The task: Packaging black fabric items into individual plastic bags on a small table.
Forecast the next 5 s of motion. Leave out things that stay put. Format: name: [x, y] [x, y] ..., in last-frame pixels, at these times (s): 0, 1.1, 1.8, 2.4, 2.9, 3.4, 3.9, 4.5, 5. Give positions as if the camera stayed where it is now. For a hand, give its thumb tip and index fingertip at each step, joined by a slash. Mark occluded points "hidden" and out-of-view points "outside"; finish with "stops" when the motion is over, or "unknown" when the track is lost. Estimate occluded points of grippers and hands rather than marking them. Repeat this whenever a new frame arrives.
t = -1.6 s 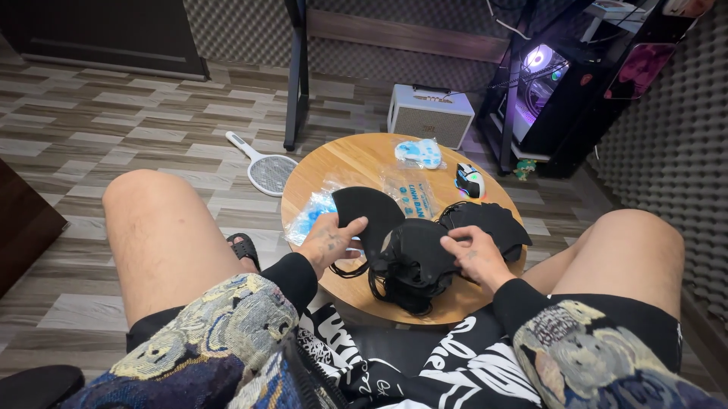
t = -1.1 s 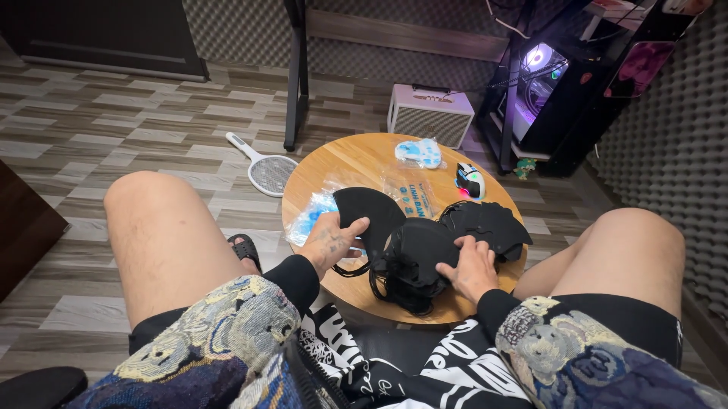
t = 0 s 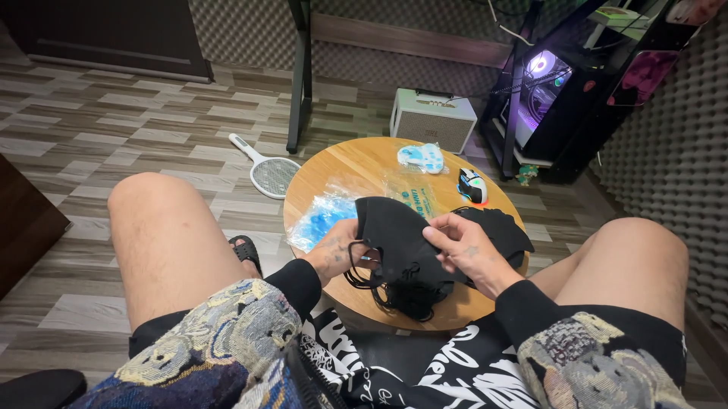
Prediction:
stack of black fabric masks: [384, 233] [396, 241] [395, 248] [364, 220] [365, 220] [361, 221] [385, 238] [396, 243] [399, 241]
black fabric mask: hidden hidden hidden [428, 253] [428, 255] [441, 236] [408, 242] [410, 245] hidden
left hand: [394, 236]/[391, 240] [378, 201]/[383, 209] [396, 218]/[397, 229] [360, 209]/[359, 216] [362, 210]/[356, 211] [357, 211]/[350, 210] [397, 222]/[392, 236] [396, 221]/[401, 237] [379, 202]/[387, 199]
right hand: [427, 231]/[428, 229] [426, 229]/[420, 240] [421, 240]/[416, 244] [446, 268]/[463, 256] [453, 262]/[462, 257] [475, 232]/[471, 230] [432, 229]/[430, 228] [430, 231]/[431, 226] [426, 236]/[425, 242]

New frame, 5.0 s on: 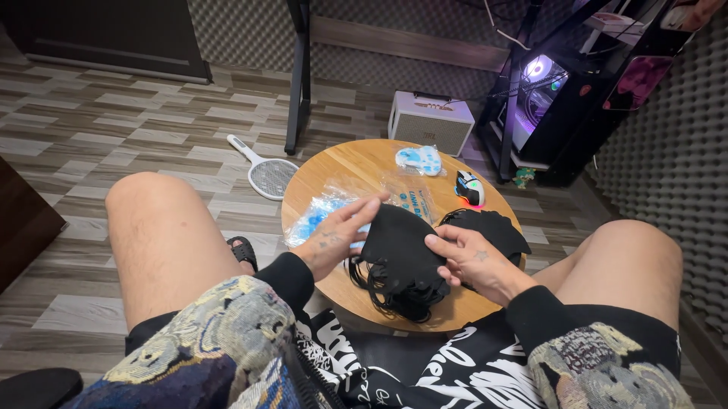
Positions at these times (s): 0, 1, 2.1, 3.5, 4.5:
stack of black fabric masks: [398, 243] [396, 255] [363, 224] [395, 242] [395, 242]
black fabric mask: hidden hidden [435, 241] [400, 243] hidden
left hand: [379, 204]/[387, 201] [398, 244]/[394, 253] [361, 219]/[356, 226] [398, 218]/[396, 236] [375, 190]/[385, 189]
right hand: [425, 238]/[424, 244] [423, 245]/[422, 249] [458, 250]/[467, 247] [426, 235]/[428, 245] [425, 238]/[421, 255]

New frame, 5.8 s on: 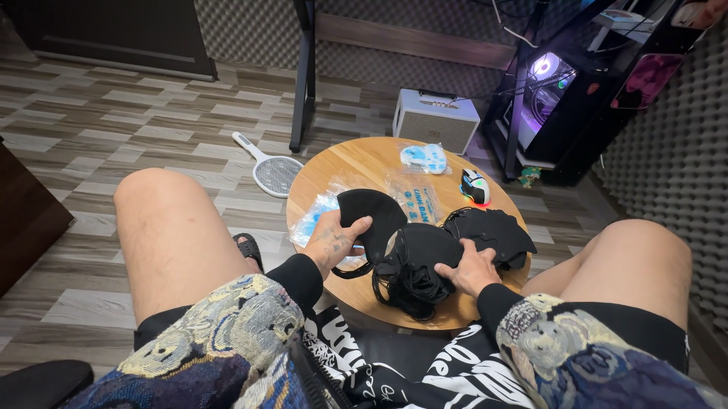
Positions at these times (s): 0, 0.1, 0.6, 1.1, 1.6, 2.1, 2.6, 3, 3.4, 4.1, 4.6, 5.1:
stack of black fabric masks: [372, 217] [372, 217] [371, 217] [364, 217] [382, 237] [389, 236] [395, 235] [398, 237] [401, 239] [406, 241] [438, 246] [443, 250]
black fabric mask: [430, 251] [430, 251] [435, 252] [448, 200] [398, 234] [401, 237] [404, 238] hidden hidden hidden hidden hidden
left hand: [375, 217]/[370, 225] [374, 218]/[370, 226] [372, 218]/[369, 226] [364, 214]/[357, 222] [392, 228]/[386, 234] [402, 226]/[395, 236] [395, 205]/[395, 226] [400, 213]/[400, 228] [380, 191]/[390, 189] [395, 236]/[390, 231] [319, 229]/[298, 222] [312, 229]/[293, 215]
right hand: [437, 267]/[464, 244] [440, 268]/[465, 248] [466, 252]/[468, 249] [478, 205]/[472, 204] [426, 228]/[428, 219] [435, 223]/[430, 223] [432, 222]/[428, 225] [420, 223]/[415, 231] [425, 227]/[419, 239] [413, 231]/[421, 238] [442, 232]/[453, 242] [451, 235]/[457, 246]

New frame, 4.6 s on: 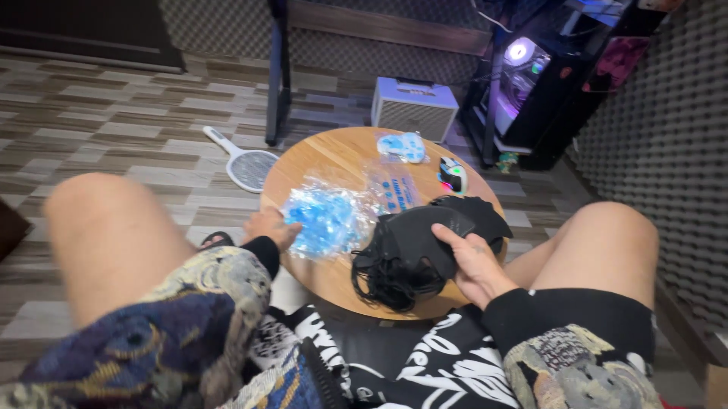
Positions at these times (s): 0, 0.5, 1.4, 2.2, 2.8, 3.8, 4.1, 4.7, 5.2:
stack of black fabric masks: [423, 236] [428, 240] [424, 244] [424, 247] [342, 274] [447, 123] [445, 166] [418, 229] [474, 184]
clear plastic bag with blue print: hidden hidden [317, 220] [324, 220] [329, 220] [404, 86] [388, 133] [386, 172] [399, 190]
left hand: [302, 223]/[281, 217] [296, 223]/[276, 209] [276, 210]/[274, 207] [302, 222]/[292, 217] [304, 208]/[308, 216] [315, 194]/[295, 219] [327, 104]/[347, 159] [375, 132]/[377, 122] [390, 154]/[406, 133]
right hand: [426, 222]/[438, 231] [434, 225]/[442, 235] [431, 232]/[435, 243] [432, 236]/[435, 247] [344, 280]/[348, 265] [448, 127]/[451, 130] [447, 175]/[434, 155] [430, 244]/[407, 217] [486, 177]/[474, 166]

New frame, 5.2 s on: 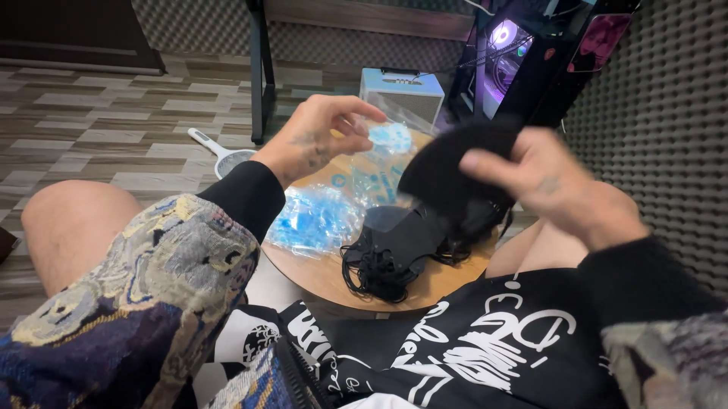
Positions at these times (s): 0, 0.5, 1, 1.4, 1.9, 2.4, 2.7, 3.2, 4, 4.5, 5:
stack of black fabric masks: [455, 173] [472, 146] [435, 185] [455, 168] [481, 154] [459, 169] [438, 184] [405, 215] [394, 235] [395, 204] [420, 157]
clear plastic bag with blue print: [381, 182] [393, 190] [383, 209] [386, 210] [391, 205] [390, 202] [387, 205] [400, 220] [396, 228] [398, 204] [411, 142]
left hand: [370, 146]/[385, 125] [396, 156]/[420, 132] [408, 181]/[430, 140] [407, 175]/[432, 129] [416, 168]/[439, 114] [412, 178]/[440, 124] [405, 189]/[429, 134] [407, 197]/[439, 142] [411, 195]/[431, 103] [371, 193]/[371, 188] [409, 166]/[397, 150]
right hand: [466, 164]/[455, 154] [473, 139]/[454, 130] [431, 177]/[424, 175] [455, 156]/[437, 159] [491, 135]/[482, 144] [456, 159]/[439, 153] [433, 185]/[417, 176] [424, 181]/[410, 181] [400, 202]/[386, 206] [463, 159]/[440, 182] [456, 202]/[430, 201]

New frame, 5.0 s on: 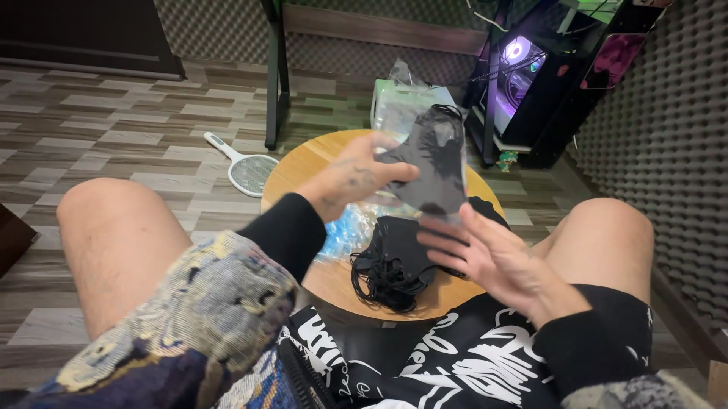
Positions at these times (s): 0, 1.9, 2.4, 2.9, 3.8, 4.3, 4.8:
left hand: [419, 172]/[408, 157] [336, 210]/[329, 210] [339, 210]/[332, 211] [341, 210]/[333, 212] [340, 211]/[332, 213] [341, 213]/[332, 214] [336, 221]/[333, 223]

